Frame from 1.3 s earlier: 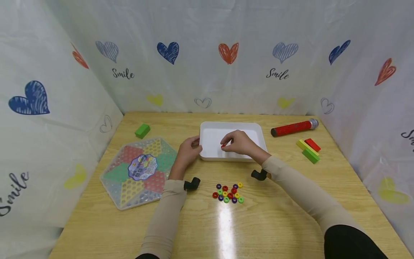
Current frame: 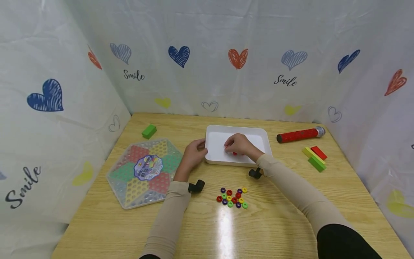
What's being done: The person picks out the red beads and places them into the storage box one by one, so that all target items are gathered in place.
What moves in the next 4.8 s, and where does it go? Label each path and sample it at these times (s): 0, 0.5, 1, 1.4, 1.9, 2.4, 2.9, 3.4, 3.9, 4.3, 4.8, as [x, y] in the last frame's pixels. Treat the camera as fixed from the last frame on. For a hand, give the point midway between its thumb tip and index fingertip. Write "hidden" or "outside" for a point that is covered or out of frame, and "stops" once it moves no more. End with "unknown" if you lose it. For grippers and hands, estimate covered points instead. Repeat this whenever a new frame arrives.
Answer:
red bead: [229, 192] [229, 192] [229, 192] [229, 192] [229, 192] [229, 192] [231, 190] [231, 188] [231, 178] [232, 166] [233, 150]
right hand: [223, 150] [227, 146] [228, 152] [229, 162] [230, 177] [228, 188] [228, 193] [228, 192] [229, 181] [230, 169] [230, 151]

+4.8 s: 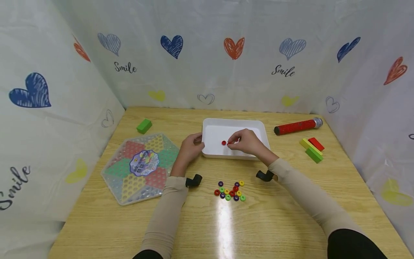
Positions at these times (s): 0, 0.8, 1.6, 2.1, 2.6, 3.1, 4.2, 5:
red bead: [230, 145] [226, 136] stops
right hand: [226, 146] [224, 135] [224, 138] [226, 135] [223, 137] [220, 148] [214, 188] [213, 195]

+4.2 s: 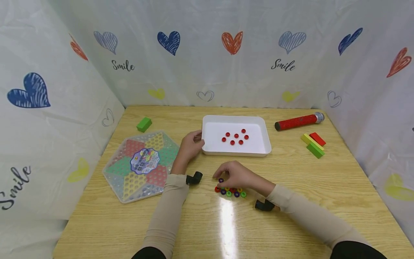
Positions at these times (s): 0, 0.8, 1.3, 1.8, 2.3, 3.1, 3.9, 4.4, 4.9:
red bead: [217, 189] [217, 189] [217, 180] [219, 155] [219, 140] [217, 142] stops
right hand: [213, 185] [213, 192] [214, 183] [216, 158] [215, 141] [214, 144] [217, 141] [222, 148] [230, 160]

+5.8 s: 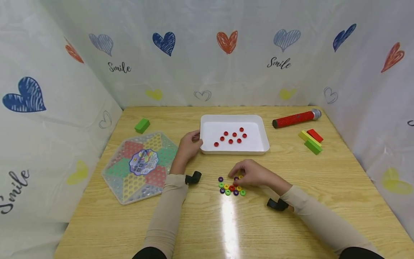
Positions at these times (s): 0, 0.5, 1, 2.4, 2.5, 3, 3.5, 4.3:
red bead: [235, 183] [235, 182] [233, 174] [232, 140] [233, 141] [234, 150] stops
right hand: [230, 183] [231, 186] [229, 178] [229, 143] [230, 144] [231, 144] [227, 145] [222, 174]

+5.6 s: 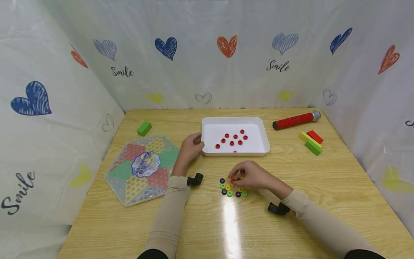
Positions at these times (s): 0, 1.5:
red bead: [234, 180] [235, 138]
right hand: [230, 184] [232, 140]

